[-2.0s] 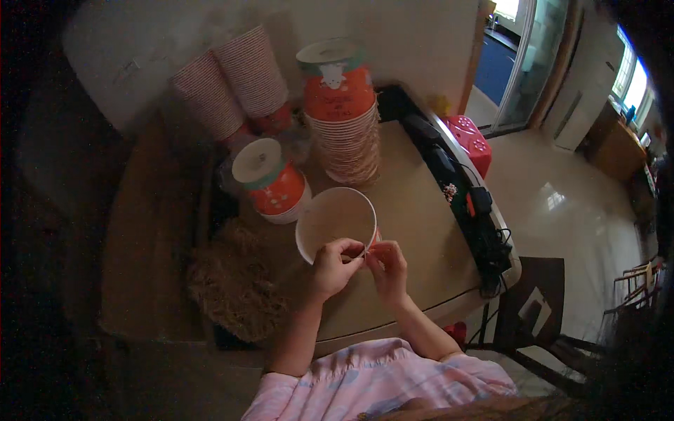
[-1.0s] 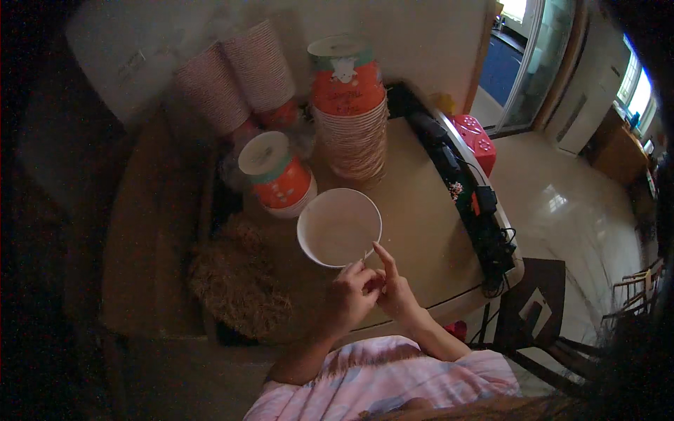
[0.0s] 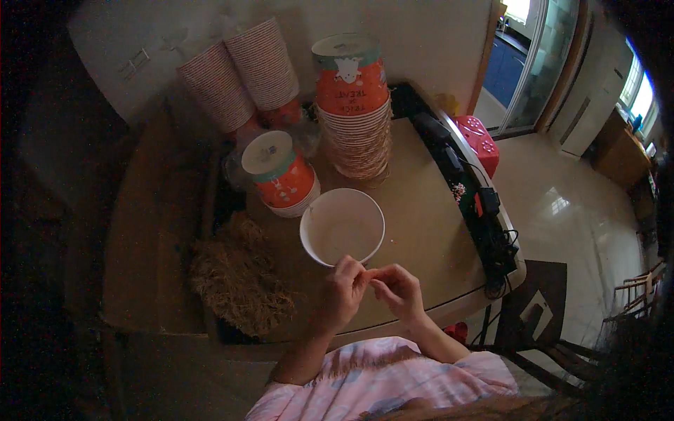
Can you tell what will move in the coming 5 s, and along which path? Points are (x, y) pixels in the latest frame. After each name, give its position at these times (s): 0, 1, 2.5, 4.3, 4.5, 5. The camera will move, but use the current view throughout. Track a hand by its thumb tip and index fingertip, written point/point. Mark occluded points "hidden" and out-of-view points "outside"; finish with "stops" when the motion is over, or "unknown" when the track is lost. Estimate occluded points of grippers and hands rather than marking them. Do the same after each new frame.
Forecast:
orange paper bucket: (342, 227) (340, 227) (339, 225) (338, 230) (331, 233) (328, 234)
piece of twine: (369, 276) (372, 261) (366, 255) (376, 248) (368, 244) (369, 243)
left hand: (368, 274)/(361, 275) (363, 251)/(367, 246) (361, 257)/(365, 244) (365, 245)/(363, 244) (361, 243)/(360, 238) (363, 249)/(360, 246)
right hand: (375, 281)/(372, 276) (376, 257)/(379, 256) (373, 251)/(372, 252) (380, 246)/(380, 245) (374, 245)/(374, 239) (381, 233)/(382, 234)

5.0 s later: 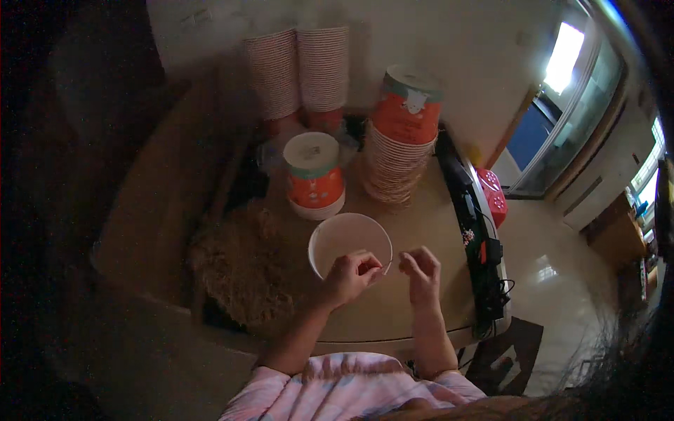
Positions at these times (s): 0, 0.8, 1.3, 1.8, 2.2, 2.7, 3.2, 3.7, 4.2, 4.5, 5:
left hand: (379, 270)/(376, 267) (387, 267)/(383, 263) (388, 265)/(383, 263) (389, 266)/(383, 265) (387, 264)/(382, 260) (375, 266)/(372, 265) (365, 259)/(371, 256) (377, 277)/(380, 273) (373, 276)/(376, 268) (375, 266)/(373, 263) (373, 262)/(375, 268)
right hand: (400, 258)/(400, 260) (396, 262)/(398, 256) (401, 267)/(394, 258) (398, 266)/(396, 256) (397, 257)/(398, 253) (395, 258)/(393, 256) (390, 262)/(388, 263) (388, 258)/(388, 255) (387, 260)/(386, 256) (387, 266)/(386, 262) (382, 269)/(383, 267)

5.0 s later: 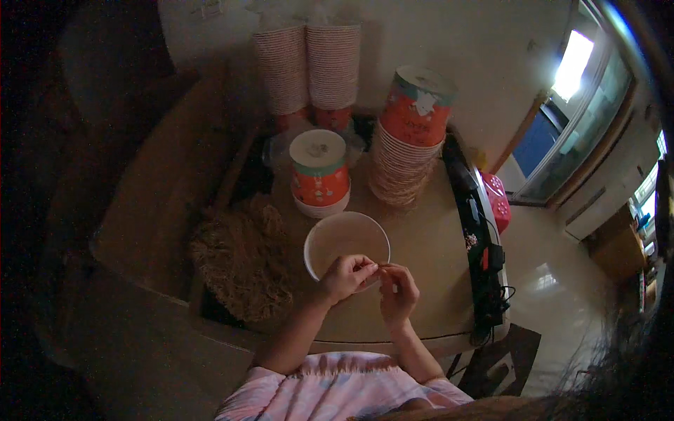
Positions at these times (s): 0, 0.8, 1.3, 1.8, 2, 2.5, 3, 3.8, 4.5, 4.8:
orange paper bucket: (347, 248) (349, 251) (349, 251) (349, 251) (349, 251) (348, 255) (345, 272) stops
left hand: (374, 265)/(376, 271) (371, 273)/(369, 270) (373, 273)/(370, 270) (370, 270)/(369, 267) (366, 268)/(364, 265) (367, 269)/(366, 267) (365, 268)/(362, 265) (370, 267)/(366, 265) (371, 273)/(374, 279) (374, 272)/(376, 279)

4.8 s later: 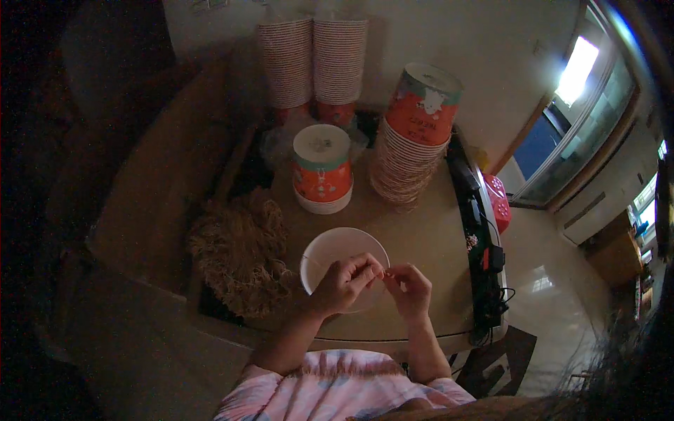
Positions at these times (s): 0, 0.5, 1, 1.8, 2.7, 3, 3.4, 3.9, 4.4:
orange paper bucket: (344, 268) (349, 270) (357, 279) (382, 281) (427, 104) (445, 84) stops
piece of twine: (384, 275) (376, 264) (370, 241) hidden hidden hidden hidden hidden hidden
left hand: (375, 270)/(377, 277) (354, 251)/(358, 260) (347, 250)/(345, 251) (364, 271)/(365, 259) (320, 252)/(319, 243) (301, 218)/(300, 210) (285, 209)/(283, 202) (281, 217)/(280, 208) (286, 186)/(284, 183)
right hand: (384, 278)/(389, 275) (392, 282)/(397, 280) (398, 252)/(395, 249) (422, 254)/(413, 235) (467, 127)/(466, 91) (422, 245)/(422, 221) (420, 321)/(425, 291) (465, 260)/(475, 243) (378, 212)/(374, 205)

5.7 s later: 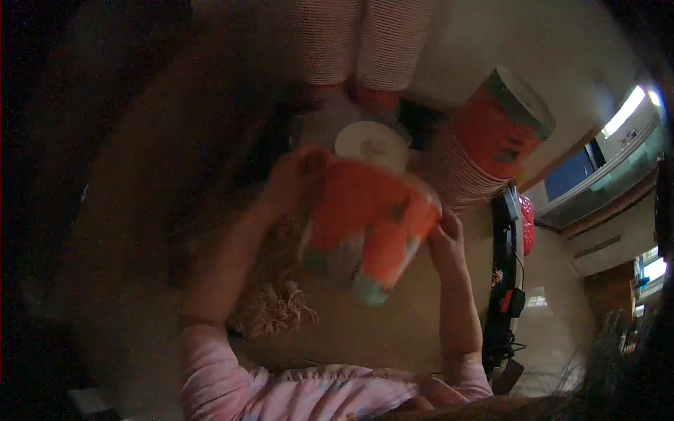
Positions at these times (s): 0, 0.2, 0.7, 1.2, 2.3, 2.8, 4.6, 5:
orange paper bucket: (369, 229) (376, 263) (381, 283) (381, 283) (381, 283) (378, 283) (367, 291) (369, 289)
piece of twine: hidden hidden hidden (346, 342) (373, 335) (386, 350) (389, 318) (389, 319)
left hand: (321, 170)/(324, 159) (316, 230)/(315, 221) (299, 294)/(301, 288) (346, 349)/(344, 346) (365, 341)/(362, 340) (364, 313)/(372, 304) (382, 326)/(385, 321) (384, 325)/(387, 320)
right hand: (428, 221)/(422, 210) (427, 273)/(422, 271) (423, 326)/(423, 324) (365, 340)/(355, 337) (385, 338)/(386, 336) (390, 356)/(388, 349) (390, 324)/(388, 323) (395, 323)/(391, 322)

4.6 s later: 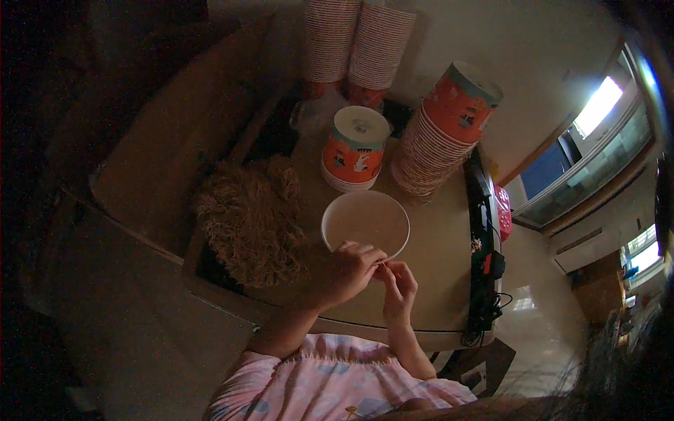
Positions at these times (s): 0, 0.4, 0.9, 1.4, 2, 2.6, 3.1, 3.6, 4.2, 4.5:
orange paper bucket: (365, 226) (366, 226) (369, 227) (370, 228) (373, 232) (374, 234) (377, 239) (370, 236) (382, 226) (384, 226)
piece of twine: (383, 264) (384, 265) (384, 267) (386, 267) (392, 271) (401, 264) (399, 258) (403, 265) (408, 265) (403, 268)
left hand: (379, 264)/(381, 260) (381, 265)/(383, 260) (383, 266)/(386, 260) (385, 269)/(388, 260) (392, 268)/(395, 253) (394, 254)/(391, 253) (394, 258)/(392, 257) (400, 267)/(394, 262) (404, 252)/(400, 250) (402, 254)/(398, 250)
right hand: (385, 269)/(383, 269) (389, 269)/(385, 269) (390, 269)/(386, 270) (392, 269)/(388, 270) (396, 271)/(392, 269) (411, 271)/(404, 272) (418, 270)/(421, 267) (404, 269)/(404, 265) (406, 264)/(408, 257) (412, 267)/(410, 261)

